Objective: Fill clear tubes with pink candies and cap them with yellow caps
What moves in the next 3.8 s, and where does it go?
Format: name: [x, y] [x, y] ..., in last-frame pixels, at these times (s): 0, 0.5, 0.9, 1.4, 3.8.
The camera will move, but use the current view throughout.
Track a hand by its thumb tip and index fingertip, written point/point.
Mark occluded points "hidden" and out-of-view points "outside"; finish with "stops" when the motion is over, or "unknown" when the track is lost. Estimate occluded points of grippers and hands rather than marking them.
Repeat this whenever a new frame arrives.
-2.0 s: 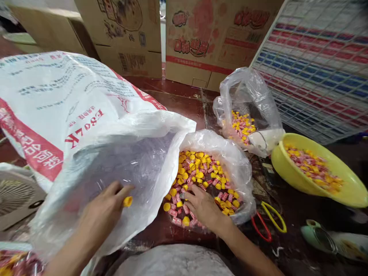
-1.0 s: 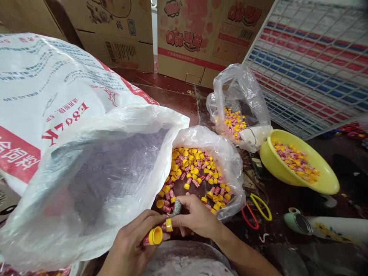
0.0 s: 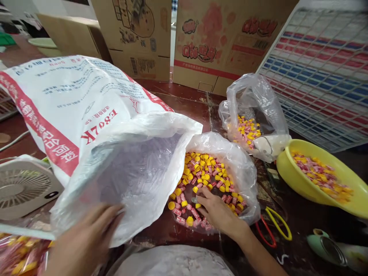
pink candy stack with yellow cap: hidden [190, 208] [180, 231] hidden hidden
clear plastic tube: hidden [149, 211] [172, 235] hidden hidden
left hand: [126, 214]/[127, 205] [159, 210]/[158, 202] [176, 238]/[180, 228] unknown
right hand: [202, 208]/[195, 207] [191, 209]/[190, 205] [179, 231]/[185, 220] [191, 203]/[192, 207] [178, 207]/[179, 209]

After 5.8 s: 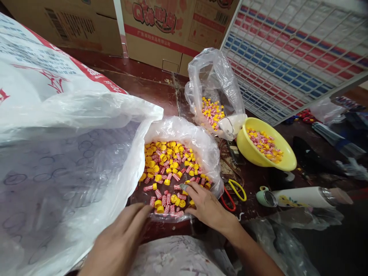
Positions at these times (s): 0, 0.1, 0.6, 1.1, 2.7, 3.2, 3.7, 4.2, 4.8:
handful of pink candies and yellow caps: [168, 203] [168, 203] [170, 204] [170, 203] [234, 106] hidden hidden hidden hidden
handful of pink candies and yellow caps: hidden hidden hidden hidden hidden [177, 206] [176, 208] [175, 202] [225, 97]
left hand: [136, 224]/[147, 209] [151, 211]/[158, 198] [157, 214]/[163, 186] [161, 212]/[168, 187] [231, 108]/[225, 112] [161, 209]/[167, 189] [169, 210]/[175, 200] [176, 208]/[175, 198] [238, 98]/[233, 99]
right hand: [188, 212]/[183, 193] [189, 213]/[184, 189] [179, 214]/[174, 196] [176, 209]/[172, 192] unknown

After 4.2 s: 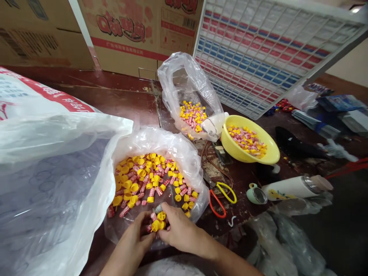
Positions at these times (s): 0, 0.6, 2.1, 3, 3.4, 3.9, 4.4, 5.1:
handful of pink candies and yellow caps: [158, 222] [198, 100] hidden hidden hidden hidden hidden hidden
pink candy stack with yellow cap: hidden hidden hidden [163, 203] [175, 152] hidden hidden hidden
pink candy stack with yellow cap: hidden hidden hidden [186, 202] [197, 179] hidden hidden hidden
left hand: [158, 230]/[159, 217] [210, 100]/[207, 101] [172, 210]/[175, 208] [161, 205]/[167, 200] [186, 148]/[180, 153] [200, 109]/[200, 107] [146, 192]/[150, 190] [149, 219]/[155, 211]
right hand: [161, 234]/[160, 221] [197, 112]/[197, 107] [192, 209]/[186, 203] [188, 217]/[185, 213] [195, 180]/[196, 179] [197, 150]/[197, 151] [193, 195]/[186, 192] [176, 196]/[178, 199]

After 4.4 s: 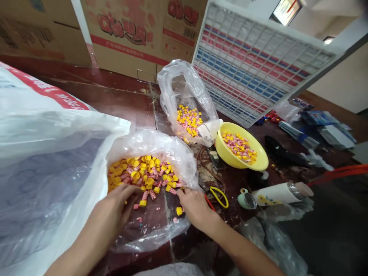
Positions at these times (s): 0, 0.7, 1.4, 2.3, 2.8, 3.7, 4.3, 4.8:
left hand: [140, 196]/[144, 193] [141, 224]/[147, 215] [120, 239]/[131, 226] [121, 234]/[128, 221] [116, 226]/[120, 209] [111, 238]/[121, 228] [126, 224]/[133, 214] [129, 227]/[138, 219]
right hand: [186, 200]/[180, 196] [170, 200]/[172, 203] [183, 145]/[184, 145] [163, 194]/[159, 191] [142, 203]/[142, 208] [143, 203]/[144, 207] [155, 188]/[160, 190] [153, 214]/[158, 219]

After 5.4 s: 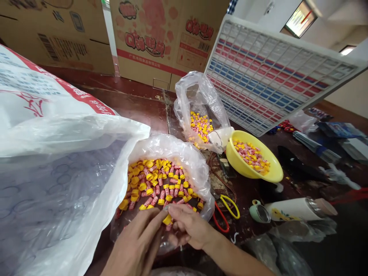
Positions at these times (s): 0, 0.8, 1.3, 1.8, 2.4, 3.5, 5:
clear plastic bag of yellow-capped pink candies: [164, 189] [164, 189] [164, 189] [164, 189] [164, 189] [161, 192] [162, 197]
left hand: [154, 230]/[166, 212] [133, 206]/[144, 194] [126, 225]/[141, 205] [128, 220]/[138, 204] [153, 200]/[158, 197] [157, 162]/[159, 150] [164, 257]/[175, 246]
right hand: [169, 206]/[164, 220] [163, 183]/[164, 187] [146, 204]/[148, 195] [153, 201]/[156, 198] [206, 115]/[208, 115] [191, 179]/[195, 163] [170, 199]/[168, 190]

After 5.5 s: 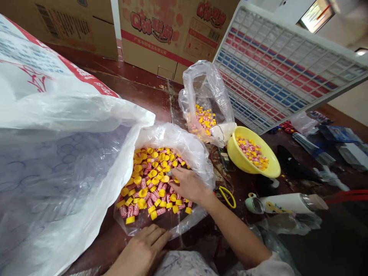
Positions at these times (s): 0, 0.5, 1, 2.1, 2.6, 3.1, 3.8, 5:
left hand: [163, 246]/[172, 234] [152, 192]/[153, 178] [154, 180]/[150, 164] [135, 186]/[140, 176] [118, 186]/[126, 176] [118, 203]/[126, 190] [141, 214]/[155, 195] [146, 174]/[148, 163]
right hand: [170, 182]/[172, 180] [215, 110]/[218, 108] [196, 192]/[189, 190] [170, 165]/[168, 168] [175, 173]/[171, 175] [167, 189]/[166, 188] [202, 131]/[206, 135] [205, 117]/[208, 114]

